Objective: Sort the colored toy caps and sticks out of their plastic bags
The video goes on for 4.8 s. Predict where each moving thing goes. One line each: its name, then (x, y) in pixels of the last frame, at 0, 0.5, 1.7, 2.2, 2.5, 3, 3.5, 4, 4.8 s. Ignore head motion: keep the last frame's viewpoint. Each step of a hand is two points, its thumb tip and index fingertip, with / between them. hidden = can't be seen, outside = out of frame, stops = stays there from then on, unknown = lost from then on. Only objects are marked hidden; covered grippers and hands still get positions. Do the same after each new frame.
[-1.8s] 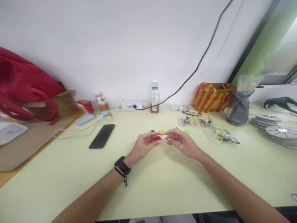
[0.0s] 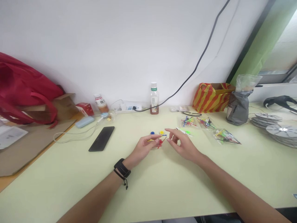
red toy stick: (161, 144) (161, 141) (163, 144) (172, 127) (171, 139) (169, 142) (178, 134) stops
red toy cap: (161, 142) (160, 140) (163, 142) (173, 129) (170, 138) (172, 142) (176, 139) (180, 135) hidden
yellow toy stick: (157, 140) (157, 140) (157, 140) (157, 140) (157, 140) (157, 140) (157, 141) (161, 142) (170, 131)
left hand: (160, 141)/(162, 136) (161, 142)/(160, 138) (162, 147)/(162, 142) (156, 140)/(157, 135) (152, 140)/(155, 136) (154, 142)/(156, 137) (154, 143)/(155, 143) (158, 142)/(160, 141) (151, 141)/(153, 142)
right hand: (169, 140)/(165, 130) (170, 140)/(166, 126) (164, 143)/(164, 146) (175, 130)/(173, 131) (171, 139)/(170, 142) (171, 143)/(173, 147) (181, 134)/(180, 134) (165, 143)/(166, 148) (175, 132)/(172, 134)

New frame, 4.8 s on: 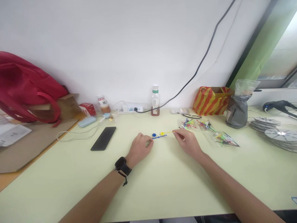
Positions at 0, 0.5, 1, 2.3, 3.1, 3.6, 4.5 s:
yellow toy cap: (162, 134) (162, 134) (157, 144) (159, 146) (161, 142) stops
yellow toy stick: (171, 132) (169, 134) (164, 138) (163, 144) (163, 147) (163, 146) (162, 144)
blue toy stick: (159, 137) (149, 136) (146, 133) stops
left hand: (152, 142)/(153, 142) (148, 140)/(148, 134) (159, 146)/(159, 144) (162, 148)/(162, 146) (162, 145)/(162, 141) (161, 144)/(161, 139) (161, 143)/(155, 139)
right hand: (175, 134)/(173, 135) (176, 136)/(174, 139) (172, 139)/(172, 143) (166, 142)/(165, 145) (170, 140)/(165, 135) (170, 138)/(169, 145) (170, 141)/(174, 155)

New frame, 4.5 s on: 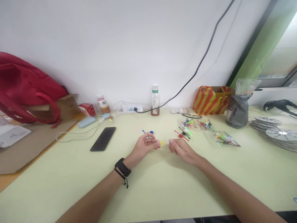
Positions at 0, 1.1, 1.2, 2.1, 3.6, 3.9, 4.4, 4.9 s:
yellow toy cap: (161, 143) (161, 142) (161, 142) (161, 143) (171, 142) (173, 141) (176, 136) (177, 137)
yellow toy stick: (162, 144) (162, 147) (162, 147) (162, 144) (169, 140) (171, 139) (175, 134) (175, 135)
blue toy cap: (152, 132) (152, 132) (152, 132) (152, 132) (152, 134) (156, 141) (159, 145) (159, 145)
blue toy stick: (147, 134) (147, 134) (147, 134) (147, 134) (148, 137) (154, 145) (157, 150) (159, 151)
left hand: (161, 143)/(155, 140) (161, 144)/(154, 141) (161, 144)/(154, 142) (162, 145)/(155, 143) (148, 140)/(153, 134) (154, 145)/(159, 141) (155, 149)/(156, 150) (158, 152)/(159, 153)
right hand: (170, 141)/(174, 155) (168, 142)/(174, 153) (166, 145)/(168, 146) (167, 144)/(170, 147) (176, 143)/(176, 149) (177, 142)/(176, 145) (180, 137)/(179, 137) (166, 153)/(162, 154)

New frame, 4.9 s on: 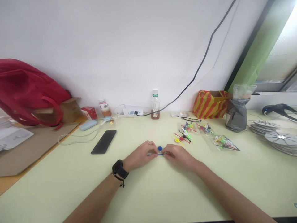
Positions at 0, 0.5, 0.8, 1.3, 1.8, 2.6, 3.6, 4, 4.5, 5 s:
red toy stick: (181, 138) (181, 138) (181, 138) (181, 138) (181, 138) (181, 138) (181, 138) (181, 138) (181, 138) (174, 146)
red toy cap: (181, 139) (181, 139) (181, 139) (181, 139) (181, 139) (181, 139) hidden hidden hidden (176, 147)
yellow toy cap: (177, 141) (177, 141) (177, 141) (177, 141) (177, 141) (177, 141) (177, 141) (177, 141) (177, 141) (172, 145)
yellow toy stick: (176, 139) (176, 139) (176, 139) (176, 139) (176, 139) (176, 139) (176, 139) (176, 139) (176, 139) (170, 143)
blue toy stick: (159, 154) (161, 147) (162, 147) (160, 146) (162, 148) (161, 147) (163, 152) stops
green cap-and-stick toy: (186, 133) (186, 133) (186, 133) (186, 133) (186, 133) (186, 133) (186, 133) (183, 135) (179, 137) (176, 139)
black cap-and-stick toy: (184, 136) (184, 136) (184, 136) (184, 136) (184, 136) (184, 136) (184, 136) (184, 136) (184, 135) (177, 144)
left hand: (158, 155)/(159, 156) (157, 146)/(159, 148) (156, 148)/(158, 150) (154, 144)/(155, 143) (157, 146)/(158, 146) (160, 146)/(157, 145) (147, 134)/(152, 139) (152, 137)/(154, 141) (153, 138)/(155, 141) (156, 142)/(156, 143)
right hand: (166, 156)/(162, 157) (168, 146)/(165, 146) (167, 147)/(166, 146) (167, 147)/(166, 145) (166, 147)/(167, 148) (165, 147)/(165, 147) (170, 138)/(179, 148) (180, 135)/(181, 135) (182, 136)/(183, 134) (176, 139)/(175, 137)

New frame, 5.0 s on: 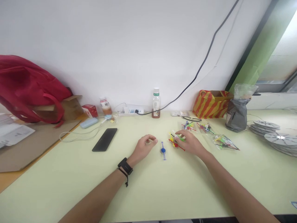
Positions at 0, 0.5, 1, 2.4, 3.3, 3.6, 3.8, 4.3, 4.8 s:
yellow toy cap: (173, 143) (169, 137) hidden (153, 148) stops
yellow toy stick: (171, 141) (168, 136) (158, 150) (149, 149) stops
green cap-and-stick toy: (176, 138) (174, 137) (168, 144) stops
black cap-and-stick toy: (177, 142) (176, 139) (163, 146) stops
empty clear plastic bag: (176, 113) (176, 113) (176, 113) (176, 113) (173, 112) (172, 107) (164, 107) (157, 110) (156, 120)
left hand: (157, 140)/(156, 141) (164, 152)/(166, 152) (164, 155)/(164, 141) (155, 129)/(157, 123) unknown
right hand: (177, 138)/(176, 135) (174, 143)/(171, 136) (166, 150)/(162, 142) (170, 139)/(169, 135) (172, 114)/(172, 111) (175, 106)/(175, 102) (168, 109)/(167, 103) (162, 118)/(163, 118) (161, 128)/(160, 122)

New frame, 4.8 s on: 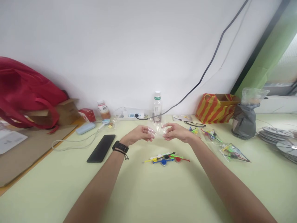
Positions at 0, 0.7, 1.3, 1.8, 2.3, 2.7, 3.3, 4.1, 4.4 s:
empty clear plastic bag: (158, 129) (155, 129) (162, 125) (163, 125) (165, 130) (166, 130) (170, 129) (166, 132) (166, 133)
left hand: (156, 136)/(156, 134) (158, 128)/(157, 131) (159, 134)/(159, 134) (155, 119)/(160, 120) (151, 116)/(166, 125) (149, 114)/(167, 125) (144, 110)/(156, 115) (161, 139)/(169, 121) (161, 140)/(169, 123)
right hand: (163, 137)/(162, 129) (159, 135)/(167, 138) (165, 121)/(166, 123) (169, 129)/(160, 125) (173, 127)/(157, 130) (175, 117)/(155, 130) (176, 112)/(158, 125) (167, 115)/(157, 128) (166, 116)/(158, 129)

